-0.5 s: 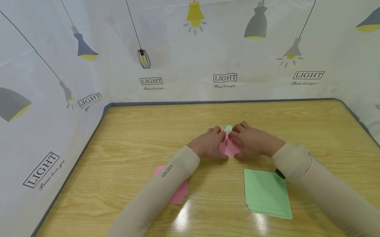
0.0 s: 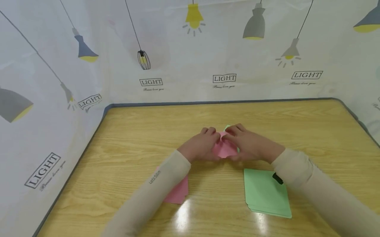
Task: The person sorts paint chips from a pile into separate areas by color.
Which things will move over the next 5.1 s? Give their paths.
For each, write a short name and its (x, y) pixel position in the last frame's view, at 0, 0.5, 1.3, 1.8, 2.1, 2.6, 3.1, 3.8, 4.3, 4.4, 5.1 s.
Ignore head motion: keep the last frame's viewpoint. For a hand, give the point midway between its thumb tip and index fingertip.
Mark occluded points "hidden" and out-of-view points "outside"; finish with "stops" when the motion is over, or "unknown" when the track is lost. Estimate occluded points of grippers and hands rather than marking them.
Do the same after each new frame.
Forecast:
pink square paint chip: (225, 147) (202, 159) (175, 176) (176, 177) (176, 177) (170, 170) stops
green square paint chip: (229, 129) (229, 129) (229, 129) (229, 129) (229, 129) (229, 129) (233, 139) (238, 143) (238, 144) stops
left hand: (219, 149) (200, 162) (182, 177) (181, 173) (181, 173) (202, 152) (230, 140) (235, 145) (233, 145) (234, 145) (233, 148)
right hand: (224, 146) (205, 160) (183, 175) (183, 175) (184, 174) (216, 146) (231, 142) (236, 144) (236, 145) stops

